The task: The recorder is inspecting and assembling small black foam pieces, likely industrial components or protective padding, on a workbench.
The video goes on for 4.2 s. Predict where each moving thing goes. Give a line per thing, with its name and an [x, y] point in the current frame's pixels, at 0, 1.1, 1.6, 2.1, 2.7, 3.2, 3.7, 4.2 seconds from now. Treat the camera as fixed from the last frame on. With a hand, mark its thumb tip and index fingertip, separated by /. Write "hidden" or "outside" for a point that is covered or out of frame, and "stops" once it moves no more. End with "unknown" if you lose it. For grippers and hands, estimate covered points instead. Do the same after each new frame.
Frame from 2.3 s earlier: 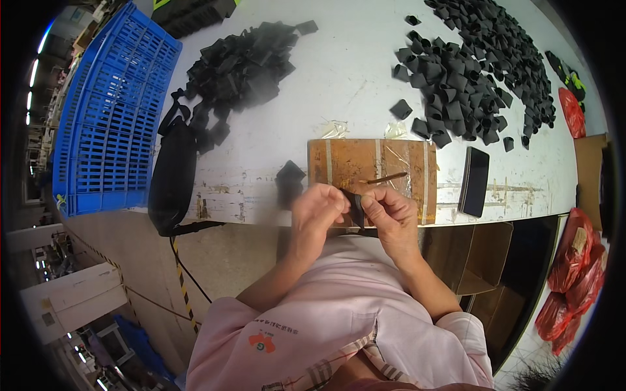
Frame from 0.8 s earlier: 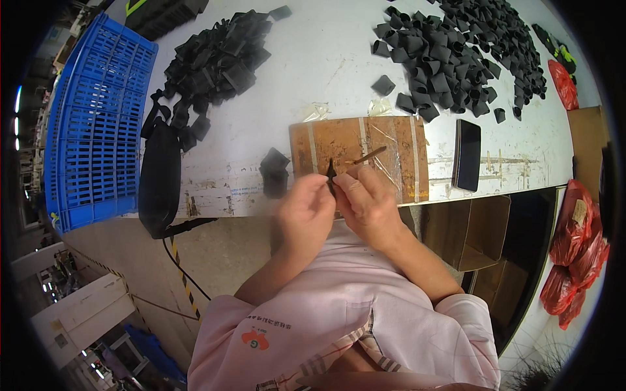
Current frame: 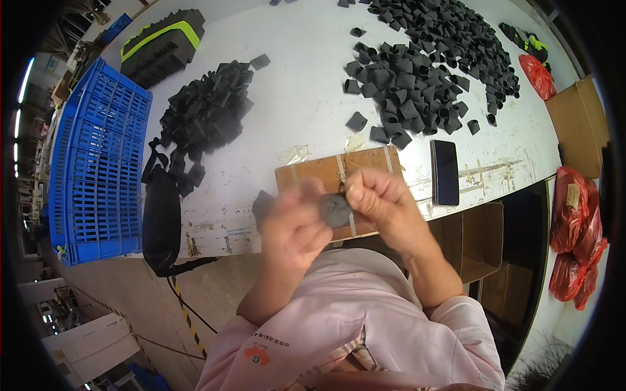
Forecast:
small black fabric sleeve: [335, 209] [344, 191] [326, 189] [427, 82] hidden hidden hidden hidden
small black fabric sleeve: hidden hidden hidden hidden [268, 228] [305, 216] [308, 216] [321, 207]
left hand: [311, 207]/[317, 190] [326, 183]/[331, 179] [298, 183]/[301, 184] [271, 187]/[269, 183] [266, 226]/[257, 220] [291, 221]/[295, 217] [300, 220]/[302, 219] [304, 214]/[303, 208]
right hand: [349, 183]/[345, 203] [331, 212]/[352, 172] [349, 195]/[345, 182] [414, 112]/[391, 134] [322, 228]/[327, 239] [305, 233]/[310, 227] [317, 232]/[321, 224] [329, 216]/[329, 206]

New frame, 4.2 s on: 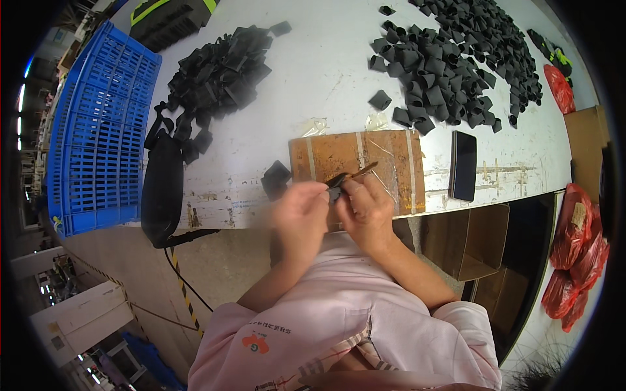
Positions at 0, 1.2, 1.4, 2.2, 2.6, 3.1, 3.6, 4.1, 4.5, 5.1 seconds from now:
small black fabric sleeve: [335, 186] [367, 175] [374, 177] [346, 164] [363, 166] [455, 83] hidden hidden hidden hidden
small black fabric sleeve: [274, 186] hidden hidden hidden hidden hidden [270, 181] [269, 191] [332, 207] [350, 197]
left hand: [318, 193]/[317, 186] [360, 166]/[357, 134] [367, 168]/[365, 159] [319, 157]/[324, 157] [358, 169]/[359, 157] [300, 157]/[298, 150] [276, 185]/[272, 178] [257, 189]/[250, 186] [317, 207]/[316, 195] [344, 206]/[341, 203]
right hand: [343, 196]/[345, 186] [380, 180]/[391, 150] [352, 201]/[378, 156] [361, 173]/[373, 168] [363, 174]/[381, 174] [439, 103]/[425, 114] [359, 198]/[353, 210] [335, 212]/[342, 219] [337, 196]/[332, 198] [356, 202]/[367, 188]

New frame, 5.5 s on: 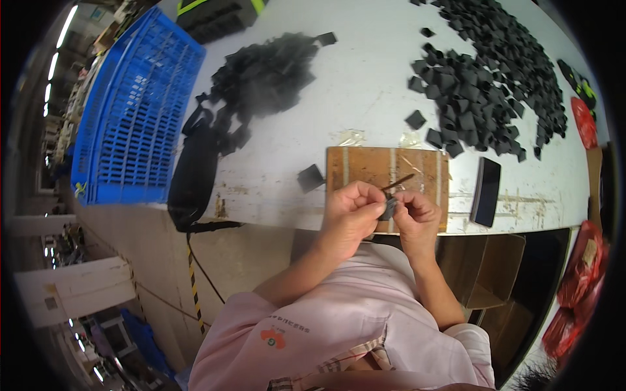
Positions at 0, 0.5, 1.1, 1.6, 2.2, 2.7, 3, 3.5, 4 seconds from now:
small black fabric sleeve: [387, 207] [399, 180] [397, 187] [408, 183] [407, 179] [399, 180] [401, 177] [387, 170] [389, 178]
left hand: [379, 205]/[380, 199] [376, 169]/[383, 157] [375, 181]/[385, 167] [391, 174]/[398, 167] [396, 177]/[403, 169] [395, 172]/[393, 169] [396, 176]/[404, 161] [358, 164]/[369, 158] [372, 174]/[372, 170]
right hand: [392, 205]/[392, 203] [414, 169]/[411, 188] [411, 169]/[405, 188] [396, 198]/[414, 170] [397, 187]/[410, 181] [395, 190]/[405, 182] [395, 188]/[405, 180] [407, 189]/[415, 173] [401, 189]/[408, 175]

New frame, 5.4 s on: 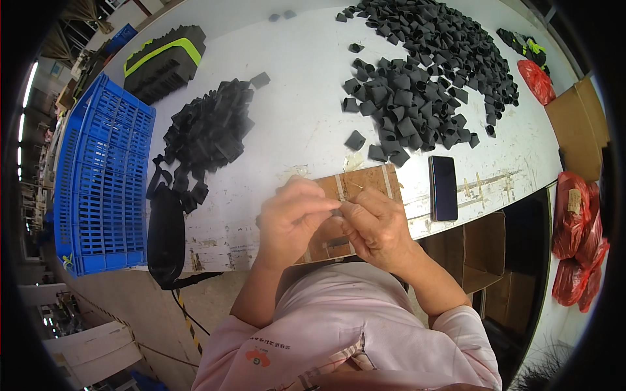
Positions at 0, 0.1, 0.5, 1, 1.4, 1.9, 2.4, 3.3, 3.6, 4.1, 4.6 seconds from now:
small black fabric sleeve: [336, 211] [335, 212] [367, 195] [352, 217] [359, 228] [355, 221] hidden hidden hidden hidden hidden
small black fabric sleeve: [266, 225] [266, 225] [266, 225] [266, 225] [266, 225] [266, 225] [268, 215] [320, 226] [326, 231] [331, 238] [328, 215]
left hand: [329, 210]/[334, 204] [330, 210]/[334, 207] [308, 226]/[297, 191] [340, 232]/[333, 227] [342, 242]/[339, 237] [331, 240]/[327, 241] [263, 221]/[259, 218] [314, 231]/[315, 228] [334, 241]/[333, 237] [331, 244]/[330, 231] [310, 214]/[317, 198]
right hand: [342, 224]/[344, 210] [344, 224]/[343, 212] [380, 197]/[370, 216] [364, 234]/[368, 227] [357, 251]/[373, 237] [375, 222]/[376, 219] [354, 225]/[353, 220] [336, 242]/[335, 239] [336, 243]/[339, 230] [345, 231]/[345, 229] [339, 192]/[343, 211]

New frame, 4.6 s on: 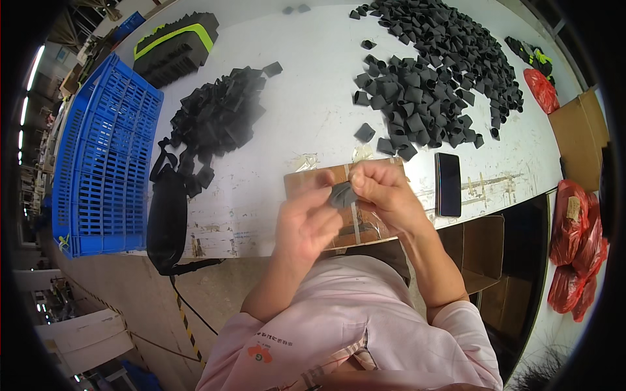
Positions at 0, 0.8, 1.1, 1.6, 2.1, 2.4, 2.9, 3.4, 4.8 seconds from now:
small black fabric sleeve: [342, 195] [346, 193] [359, 195] [337, 192] [348, 193] stops
left hand: [322, 195]/[330, 179] [331, 191]/[330, 187] [345, 194]/[346, 187] [304, 184]/[312, 189] [338, 197]/[334, 191] [339, 195]/[333, 193] [344, 201]/[344, 186] [341, 194]/[337, 177] [339, 202]/[340, 188]
right hand: [353, 174]/[355, 193] [334, 214]/[352, 182] [345, 216]/[355, 183] [356, 199]/[354, 187] [357, 205]/[357, 190] [354, 199]/[355, 192] [360, 204]/[366, 194] [358, 198]/[359, 197] [354, 197]/[358, 193]

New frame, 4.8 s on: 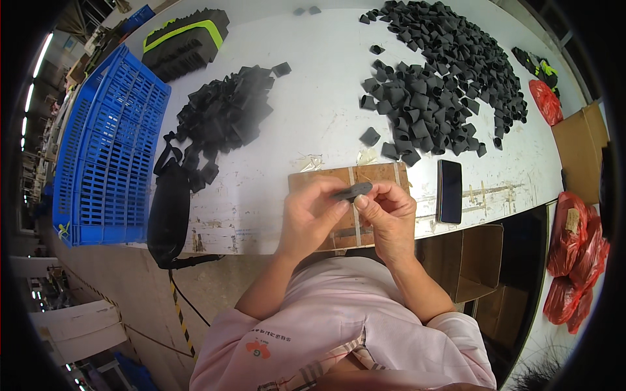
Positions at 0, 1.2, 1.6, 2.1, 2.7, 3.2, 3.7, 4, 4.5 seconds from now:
small black fabric sleeve: [353, 192] [437, 126] hidden hidden hidden hidden hidden hidden hidden
handful of black fabric sleeves: [202, 175] [202, 175] [203, 161] [201, 161] [247, 180] [292, 183] [276, 199] stops
left hand: [344, 203]/[346, 188] [280, 185]/[281, 180] [223, 160]/[191, 149] [212, 162]/[208, 158] [253, 190]/[251, 184] [298, 194]/[298, 185] [250, 147]/[238, 125] [237, 139]/[233, 123] [226, 153]/[225, 134]
right hand: [359, 198]/[364, 194] [447, 125]/[442, 118] [395, 176]/[400, 167] [392, 181]/[393, 177] [391, 180]/[392, 178] stops

